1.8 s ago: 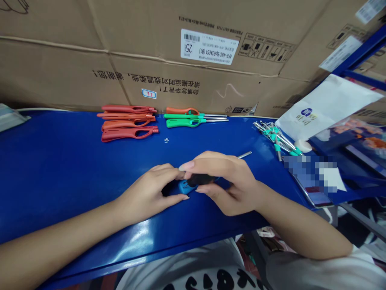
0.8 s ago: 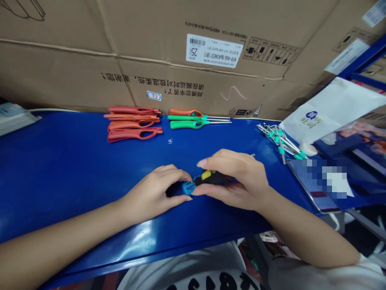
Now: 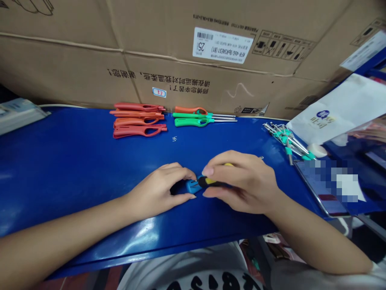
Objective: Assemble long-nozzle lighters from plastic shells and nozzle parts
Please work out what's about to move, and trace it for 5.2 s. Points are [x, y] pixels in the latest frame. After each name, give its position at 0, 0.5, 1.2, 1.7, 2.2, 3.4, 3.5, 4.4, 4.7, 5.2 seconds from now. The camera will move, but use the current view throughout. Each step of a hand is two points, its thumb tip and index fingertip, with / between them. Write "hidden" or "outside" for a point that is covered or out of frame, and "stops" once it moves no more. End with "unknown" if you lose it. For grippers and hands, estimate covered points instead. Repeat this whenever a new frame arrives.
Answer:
blue long-nozzle lighter: [194, 186] [193, 187] [205, 182] [195, 187] [205, 178] [186, 129] [187, 122] [201, 112] [205, 112] [207, 113]
black and yellow screwdriver: [209, 180] [212, 176] [218, 160] [211, 185] [266, 122] [274, 149] stops
left hand: [194, 194]/[195, 183] [195, 195]/[195, 184] [194, 196]/[196, 183] [195, 197]/[195, 184] [180, 188]/[191, 172] [168, 136]/[171, 126] [172, 128]/[175, 120] [193, 116]/[195, 113] [195, 128]/[201, 116] [193, 127]/[199, 115]
right hand: [205, 194]/[201, 176] [205, 187]/[201, 166] [213, 174]/[216, 147] [201, 201]/[196, 174] [257, 124]/[268, 120] [248, 133]/[236, 121] [244, 136]/[233, 122] [223, 152]/[220, 152] stops

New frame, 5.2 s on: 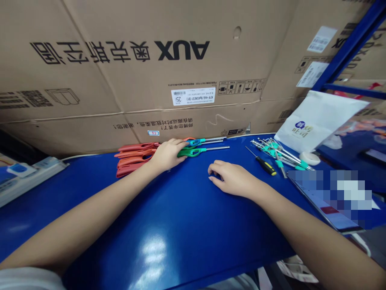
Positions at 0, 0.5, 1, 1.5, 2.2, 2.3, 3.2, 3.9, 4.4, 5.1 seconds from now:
red lighter shell half (cover): [127, 169] [127, 169] [139, 167] [135, 177] [163, 201] [165, 201] [173, 200] [180, 196] [183, 196] [185, 192]
red lighter shell half (base): [127, 172] [127, 172] [139, 170] [135, 179] [163, 203] [164, 203] [173, 203] [179, 194] [182, 184] [185, 181]
left hand: [185, 156]/[190, 145] [186, 156]/[187, 149] [144, 173]/[147, 165] [132, 180]/[134, 175] [169, 205]/[175, 194] [169, 200]/[173, 189] [128, 170]/[131, 162] [176, 203]/[176, 184] [176, 203]/[175, 179] [173, 197]/[173, 201]
right hand: [212, 178]/[211, 177] [212, 178]/[211, 177] [215, 179]/[209, 181] [211, 180]/[209, 181] [192, 209]/[181, 194] [193, 202]/[181, 196] [201, 196]/[192, 196] [206, 192]/[201, 192] [208, 181]/[212, 186] [211, 170]/[220, 180]

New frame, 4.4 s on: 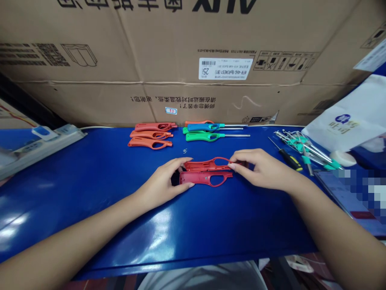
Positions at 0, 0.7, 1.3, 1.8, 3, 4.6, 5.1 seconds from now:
red lighter shell half (cover): [204, 178] [206, 175] [201, 172] [201, 173] [201, 173] [195, 168] [195, 168]
red lighter shell half (base): [206, 166] [212, 163] [211, 188] [204, 190] [206, 192] [205, 185] [205, 185]
left hand: [193, 184]/[193, 160] [191, 177]/[190, 181] [193, 181]/[193, 176] [189, 189]/[198, 181] [193, 188]/[199, 180] [195, 196]/[200, 187] [190, 192]/[197, 184]
right hand: [230, 167]/[232, 173] [238, 155]/[245, 167] [224, 184]/[248, 187] [218, 182]/[212, 177] [219, 182]/[215, 181] [299, 154]/[305, 151] [285, 135]/[286, 132]

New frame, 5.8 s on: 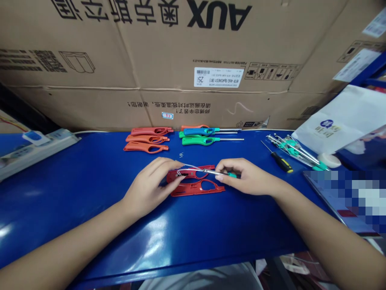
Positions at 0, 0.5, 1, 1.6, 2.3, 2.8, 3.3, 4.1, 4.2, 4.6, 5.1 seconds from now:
metal nozzle with teal collar and wires: [216, 172] [218, 171] [217, 175] [224, 181] [228, 181] [231, 185] [229, 186] [229, 190] [229, 189] stops
left hand: [181, 177]/[183, 168] [182, 178]/[186, 173] [183, 179]/[187, 177] [192, 181]/[195, 179] [195, 184]/[202, 180] [199, 184]/[202, 183] [196, 184]/[200, 182] [200, 181]/[202, 180] [200, 181]/[201, 180] [197, 185]/[203, 183] [195, 188]/[205, 183]
right hand: [215, 178]/[217, 180] [218, 176]/[213, 173] [216, 180]/[215, 180] [222, 183]/[223, 190] [228, 184]/[225, 184] [229, 184]/[230, 190] [230, 188]/[227, 190] [230, 191]/[226, 193] [230, 191]/[225, 193] [228, 189]/[225, 192] [230, 188]/[226, 189]

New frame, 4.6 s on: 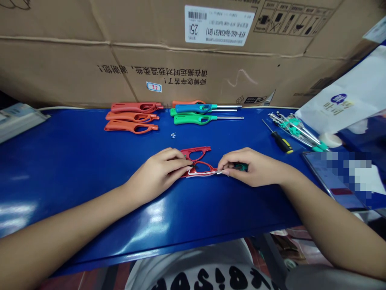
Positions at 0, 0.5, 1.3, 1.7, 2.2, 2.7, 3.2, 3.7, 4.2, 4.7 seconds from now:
left hand: [189, 168]/[196, 165] [187, 171]/[198, 166] [191, 176]/[192, 171] [190, 177]/[189, 168] [192, 176]/[195, 169] [197, 180]/[201, 171] [198, 180]/[201, 172] [194, 177]/[198, 168] [196, 176]/[203, 172] [194, 177]/[203, 173]
right hand: [223, 172]/[219, 174] [225, 171]/[221, 172] [223, 169]/[225, 172] [222, 168]/[223, 170] [218, 167]/[222, 170] [208, 170]/[208, 170] [209, 173]/[209, 173] [217, 186]/[216, 183] [212, 179]/[215, 179] [214, 176]/[211, 175]

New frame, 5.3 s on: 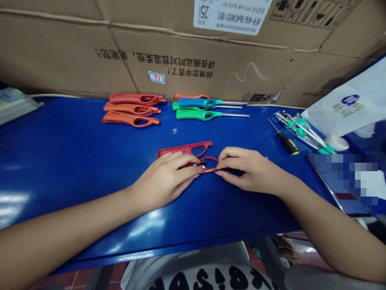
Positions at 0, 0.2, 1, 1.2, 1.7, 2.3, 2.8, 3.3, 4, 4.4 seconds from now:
metal nozzle with teal collar and wires: [228, 168] [228, 167] [236, 163] [241, 165] stops
small teal plastic trigger: hidden hidden hidden hidden hidden [296, 119] [241, 136] [240, 140] [230, 144] [232, 146]
right hand: [220, 173]/[217, 175] [221, 172]/[217, 173] [227, 162]/[223, 162] [250, 131]/[245, 132] [292, 135]/[291, 122] [292, 120]/[287, 115] [244, 135]/[237, 133] [245, 139]/[237, 137] [238, 143]/[234, 143] [231, 141]/[232, 148]

